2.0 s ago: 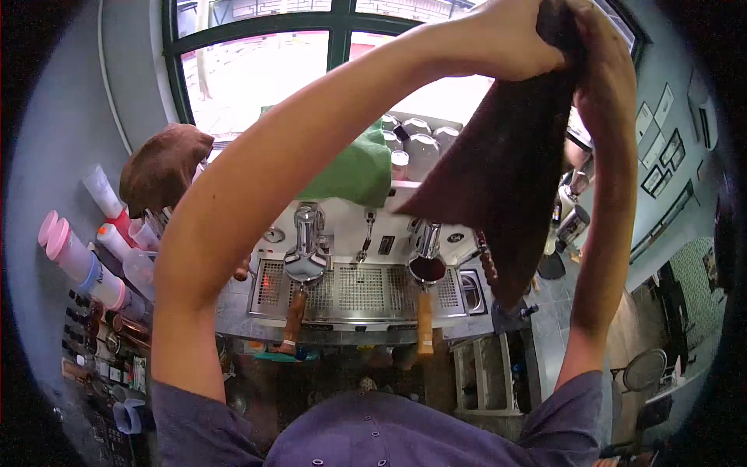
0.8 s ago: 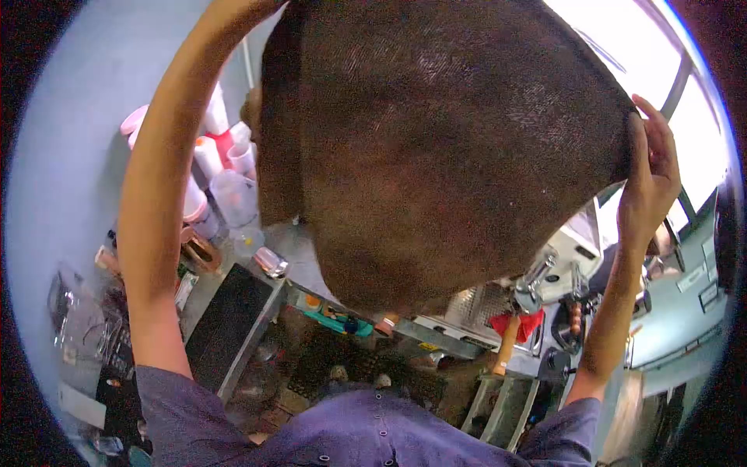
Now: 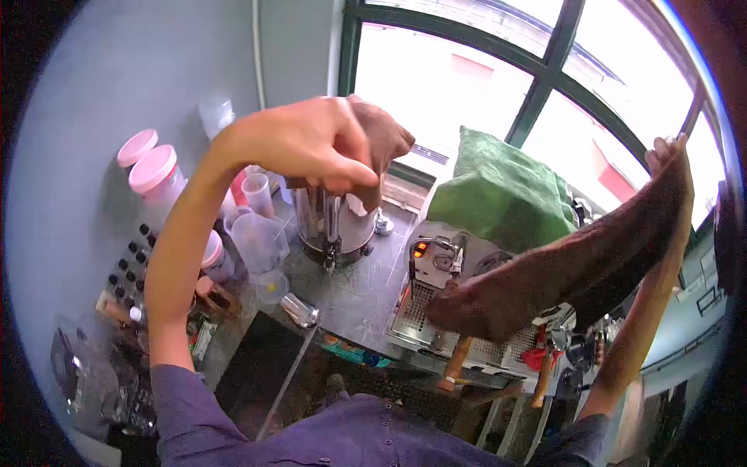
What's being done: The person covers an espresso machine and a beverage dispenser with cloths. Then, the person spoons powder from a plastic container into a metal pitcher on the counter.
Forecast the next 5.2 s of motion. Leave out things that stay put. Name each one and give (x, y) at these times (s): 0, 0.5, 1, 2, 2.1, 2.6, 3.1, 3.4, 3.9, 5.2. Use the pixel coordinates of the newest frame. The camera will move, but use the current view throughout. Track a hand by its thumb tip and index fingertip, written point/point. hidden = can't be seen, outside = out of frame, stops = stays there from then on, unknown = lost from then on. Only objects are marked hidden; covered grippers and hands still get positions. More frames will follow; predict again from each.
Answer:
dark brown cloth: (572, 266) (512, 291) (470, 285) (657, 335) (655, 303) (648, 248) (611, 348) (613, 342) (629, 326) (477, 155)
brown cloth: (379, 140) (348, 143) (397, 232) (600, 218) (598, 195) (622, 172) (590, 239) (586, 241) (581, 244) (581, 244)
left hand: (363, 186)/(351, 184) (329, 141)/(334, 134) (504, 99)/(488, 87) (648, 106)/(640, 100) (632, 96)/(624, 91) (596, 120)/(590, 128) (578, 215)/(575, 217) (568, 242)/(565, 232) (571, 246)/(570, 231) (536, 34)/(513, 43)
right hand: (675, 148)/(666, 139) (585, 155)/(584, 183) (474, 177)/(474, 176) (712, 203)/(709, 191) (703, 190)/(699, 179) (672, 220)/(668, 215) (631, 297)/(630, 289) (630, 304)/(629, 295) (645, 299)/(648, 277) outside

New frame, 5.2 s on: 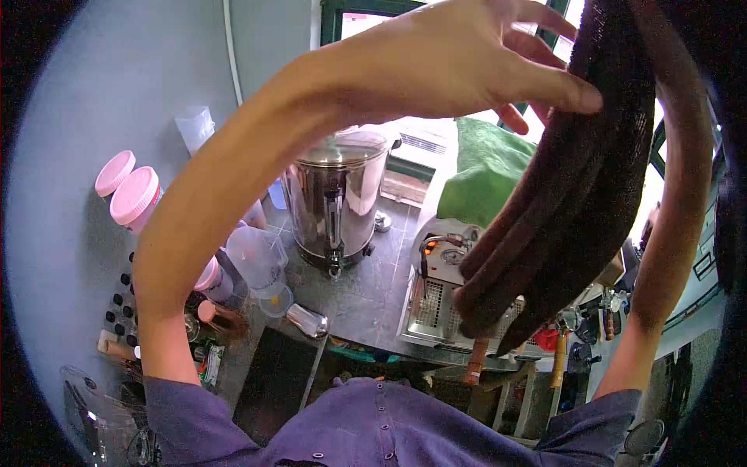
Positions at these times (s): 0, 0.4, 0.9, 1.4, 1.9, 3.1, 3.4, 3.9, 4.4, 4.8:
dark brown cloth: (572, 198) (458, 153) (417, 128) (305, 113) (325, 139) (334, 152) (335, 152) (315, 138) stops
left hand: (637, 75)/(575, 53) (468, 49)/(468, 57) (288, 132)/(289, 124) (207, 20)/(204, 33) (304, 70)/(294, 64) unknown

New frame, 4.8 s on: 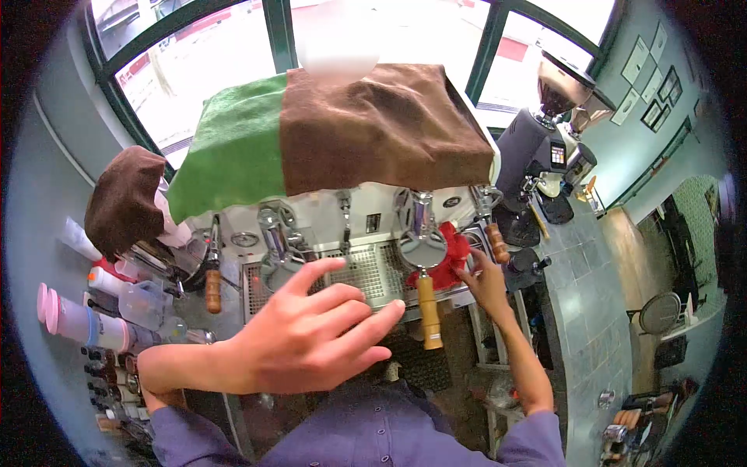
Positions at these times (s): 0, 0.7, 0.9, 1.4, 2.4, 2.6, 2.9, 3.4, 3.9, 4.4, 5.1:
red cloth: (447, 259) (567, 324) (558, 345) (394, 235) (300, 127) (301, 131) (302, 124) stops
small metal cup: hidden hidden hidden hidden hidden hidden hidden (609, 398) (609, 398) (612, 397) (596, 456)
left hand: (379, 349)/(394, 302) (582, 335)/(604, 252) (570, 366)/(572, 327) (264, 304)/(244, 196) (250, 58)/(247, 50) (273, 82)/(265, 64) (265, 69)/(246, 51) (622, 269)/(657, 232) (605, 406)/(622, 400) (597, 395)/(599, 390) (594, 423)/(595, 420)
right hand: (462, 272)/(469, 256) (577, 297)/(569, 294) (604, 333)/(590, 322) (656, 207)/(628, 184) (331, 45)/(339, 33) (302, 62)/(327, 48) (339, 47)/(367, 27) (710, 293)/(686, 245) (635, 418)/(633, 400) (611, 394)/(622, 405) (600, 453)/(610, 456)

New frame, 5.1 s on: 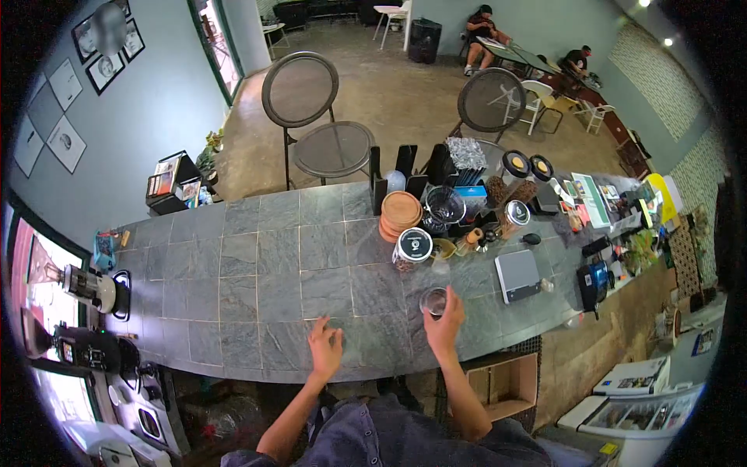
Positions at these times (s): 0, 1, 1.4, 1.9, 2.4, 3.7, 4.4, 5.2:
small metal cup: (435, 302) (448, 287) stops
clear glass pitcher: hidden hidden hidden hidden hidden hidden (251, 418) outside
left hand: (341, 333)/(339, 327) outside outside outside outside (314, 466)/(314, 464) outside/(292, 466) outside
right hand: (424, 309)/(448, 286) (278, 466)/(271, 449) outside outside (256, 456)/(259, 458) (238, 369)/(236, 364) (280, 419)/(278, 417) outside

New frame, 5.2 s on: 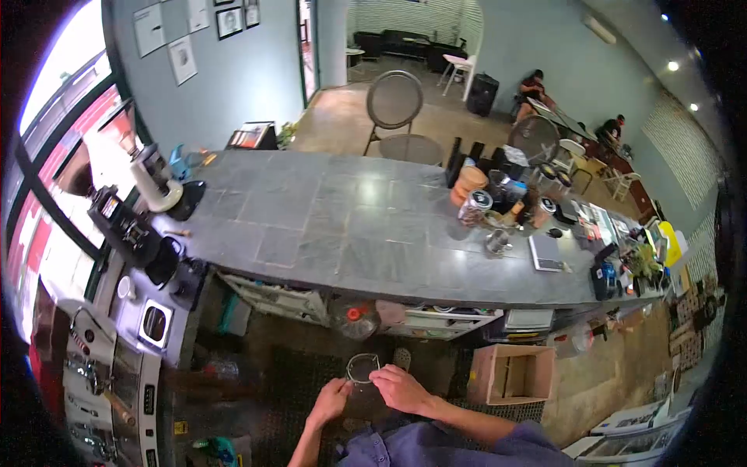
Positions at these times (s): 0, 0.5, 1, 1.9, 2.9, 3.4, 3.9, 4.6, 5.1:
small metal cup: (497, 242) (497, 242) (476, 220) (443, 221) hidden hidden hidden hidden hidden
clear glass pitcher: (363, 371) (455, 231) (454, 218) (430, 237) hidden hidden hidden hidden hidden
left hand: (350, 384)/(350, 390) (426, 263)/(423, 270) (429, 249)/(425, 259) (355, 320)/(368, 300) outside unknown
right hand: (380, 386)/(375, 381) (500, 242)/(521, 225) (477, 226)/(487, 200) (388, 347)/(358, 315) outside unknown

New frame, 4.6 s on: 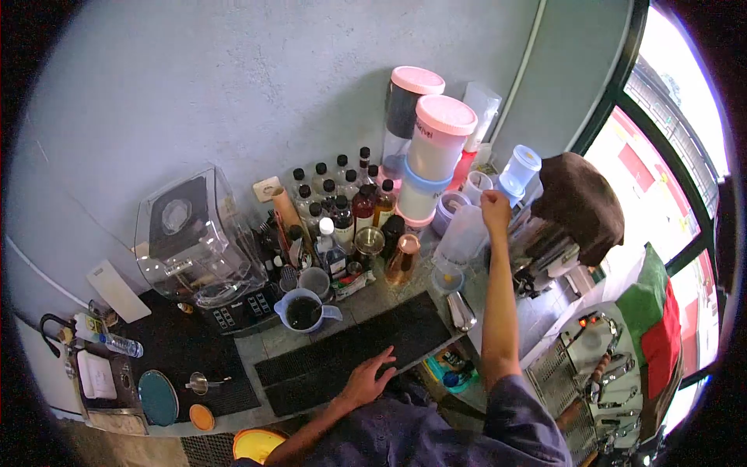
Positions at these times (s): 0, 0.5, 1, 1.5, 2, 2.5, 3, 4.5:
brown cloth: (659, 409) (659, 409) (659, 409) (659, 409) (659, 409) (667, 395) (675, 386) (681, 382)
plastic container of dark powder: (476, 187) (475, 186) (490, 169) (416, 335) (468, 426) (549, 465) outside outside
left hand: (394, 370)/(390, 347) (386, 326)/(380, 306) (396, 352)/(396, 327) (405, 374)/(379, 329) (457, 449)/(480, 403) outside/(571, 446) outside/(588, 455) outside
right hand: (483, 195)/(484, 193) (476, 192)/(480, 193) (487, 193)/(487, 188) (424, 363)/(421, 353) (593, 436)/(591, 432) (654, 432)/(661, 423) (690, 379)/(689, 376) unknown

